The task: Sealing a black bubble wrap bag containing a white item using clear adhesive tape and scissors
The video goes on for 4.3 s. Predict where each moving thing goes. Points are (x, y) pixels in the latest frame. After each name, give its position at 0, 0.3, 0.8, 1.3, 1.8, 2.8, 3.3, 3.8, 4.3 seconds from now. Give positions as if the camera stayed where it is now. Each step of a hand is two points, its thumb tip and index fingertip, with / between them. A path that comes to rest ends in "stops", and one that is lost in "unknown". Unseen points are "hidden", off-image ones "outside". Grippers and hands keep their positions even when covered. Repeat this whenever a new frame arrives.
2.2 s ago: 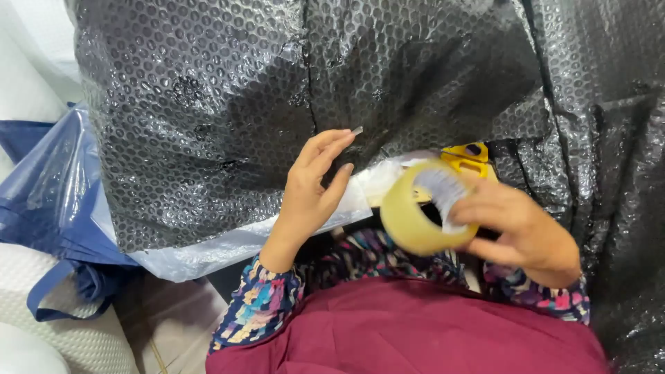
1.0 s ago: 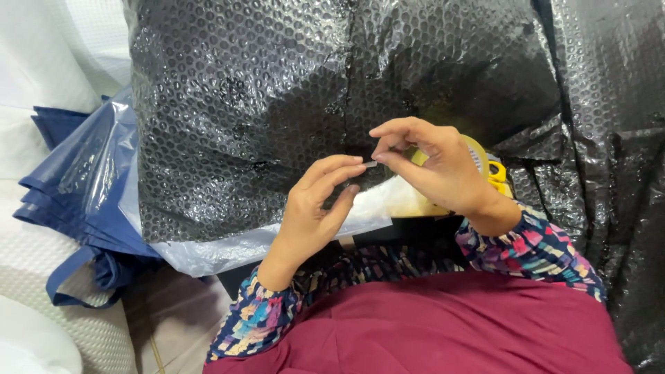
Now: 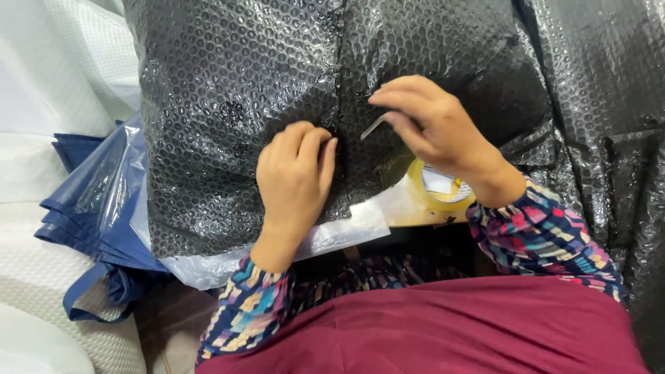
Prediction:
short strip of clear tape: (372, 128) (349, 158) (344, 167) (355, 145) (329, 82) (326, 80) (326, 80) (327, 79) (338, 77)
left hand: (333, 138)/(326, 138) (332, 118)/(316, 118) (332, 116)/(328, 120) (337, 119)/(330, 119) (336, 124)/(333, 123) (333, 123)/(333, 121) (330, 122)/(330, 123) (329, 119)/(329, 132) (331, 118)/(329, 129)
right hand: (386, 110)/(371, 98) (351, 141)/(341, 109) (346, 153)/(335, 117) (361, 143)/(354, 133) (342, 73)/(339, 68) (344, 78)/(335, 67) (343, 75)/(336, 66) (343, 74)/(342, 74) (360, 82)/(354, 81)

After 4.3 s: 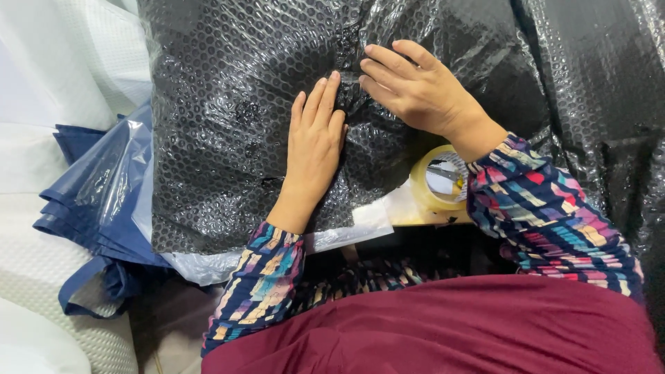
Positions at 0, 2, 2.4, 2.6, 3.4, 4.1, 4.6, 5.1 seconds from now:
roll of clear adhesive tape: (442, 180) hidden (553, 73) stops
black bubble wrap bag: (341, 88) (349, 101) (342, 110) (343, 115) (340, 111) (325, 106) (323, 111) (328, 115)
left hand: (340, 116)/(338, 127) (368, 144)/(381, 119) (315, 170)/(321, 154) (322, 170)/(323, 148) (335, 181)/(319, 164) (306, 159)/(288, 135) (320, 169)/(307, 144) (308, 166)/(308, 164)

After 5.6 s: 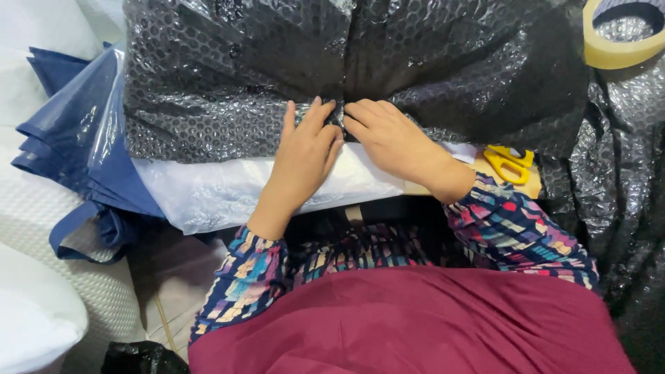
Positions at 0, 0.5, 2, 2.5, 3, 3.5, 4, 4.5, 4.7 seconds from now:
black bubble wrap bag: (348, 60) (352, 61) (362, 57) (371, 55) (372, 53) (370, 57) (363, 64) stops
left hand: (342, 139)/(336, 139) (349, 136)/(346, 122) (204, 126)/(208, 121) (198, 157)/(213, 133) (201, 149)/(207, 115) (330, 117)/(339, 114) (337, 123)/(342, 122) (346, 124)/(345, 124) (342, 120)/(344, 123)
right hand: (361, 129)/(344, 123) (329, 117)/(318, 94) (342, 114)/(334, 108) (356, 125)/(348, 121) (356, 111)/(347, 100) (367, 131)/(364, 100) (422, 125)/(414, 112) (432, 111)/(421, 113) (427, 117)/(421, 116)

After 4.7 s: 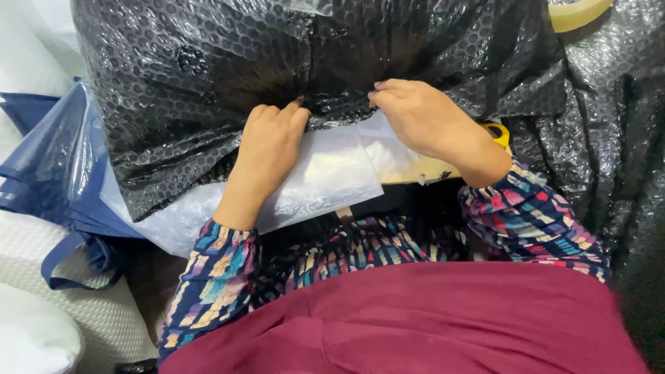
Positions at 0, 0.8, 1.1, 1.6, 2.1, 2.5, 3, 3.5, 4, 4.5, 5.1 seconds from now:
black bubble wrap bag: (310, 60) (310, 56) (310, 53) (301, 53) (294, 51) (296, 54) (279, 50) (286, 41) (278, 44) (272, 50) (291, 36)
left hand: (299, 120)/(303, 122) (289, 122)/(297, 113) (281, 101)/(292, 92) (275, 83)/(273, 76) (261, 109)/(256, 79) (93, 219)/(90, 184) (86, 170)/(95, 166) (54, 123)/(74, 128) (55, 128)/(41, 115) (276, 93)/(257, 68) (293, 46)/(267, 50)
right hand: (381, 105)/(377, 105) (326, 102)/(308, 89) (332, 103)/(324, 89) (294, 76)/(300, 67) (291, 68)/(301, 62) (292, 58)/(300, 56) (293, 56)/(302, 52) (298, 53)/(305, 50) (277, 58)/(293, 59) (281, 56)/(296, 56) (418, 113)/(451, 61)

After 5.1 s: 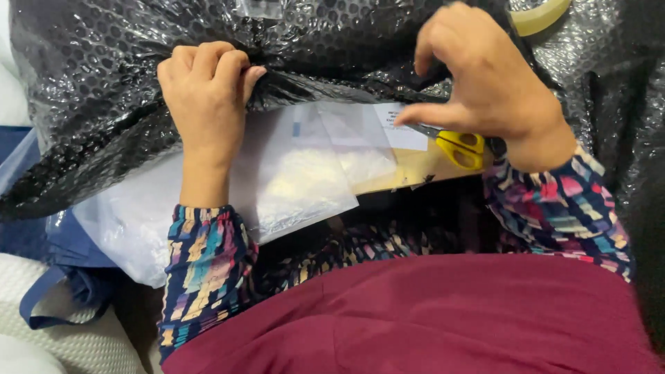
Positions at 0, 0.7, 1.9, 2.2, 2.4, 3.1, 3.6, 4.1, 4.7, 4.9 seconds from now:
roll of clear adhesive tape: (538, 15) (538, 15) (538, 15) (538, 15) (538, 15) outside (304, 132) (303, 148) (316, 184) (303, 158)
black bubble wrap bag: (265, 52) (273, 38) (268, 36) (263, 37) (263, 39) (268, 44) (268, 58) (279, 109) stops
left hand: (267, 62)/(241, 67) (262, 66)/(239, 68) (253, 65)/(236, 69) (254, 64)/(239, 73) (252, 58)/(235, 71) (254, 59)/(238, 73) (259, 76)/(241, 85) (267, 157)/(273, 156) (269, 195)/(276, 188) (270, 215)/(277, 201)
right hand: (397, 121)/(424, 69) (561, 107)/(559, 78) (448, 93)/(457, 99) (453, 68)/(441, 64) (456, 60)/(456, 55) (559, 6)/outside (321, 165)/(323, 161) (316, 178)/(319, 175) (338, 213)/(339, 211) (318, 188)/(318, 179)

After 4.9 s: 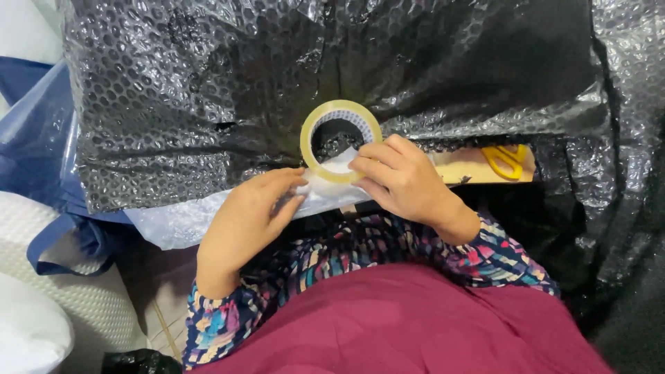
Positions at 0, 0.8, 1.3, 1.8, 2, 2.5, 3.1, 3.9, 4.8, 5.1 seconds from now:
roll of clear adhesive tape: (341, 141) (337, 140) (345, 167) (334, 155) (330, 162) (332, 172) (328, 171) (337, 202) (337, 183) (326, 169)
left hand: (299, 196)/(307, 182) (338, 185)/(307, 136) (352, 202)/(340, 155) (336, 195)/(298, 151) (332, 190)/(297, 152) (328, 191)/(310, 158) (322, 188)/(311, 151) (325, 190)/(317, 166) (342, 222)/(325, 174) (347, 205)/(312, 181)
right hand: (352, 174)/(353, 165) (373, 154)/(360, 149) (382, 169)/(358, 125) (372, 176)/(379, 145) (346, 198)/(360, 163) (351, 185)/(346, 177) (358, 169)/(348, 164) (357, 193)/(341, 171) (352, 164)/(337, 154) (338, 178)/(328, 140)

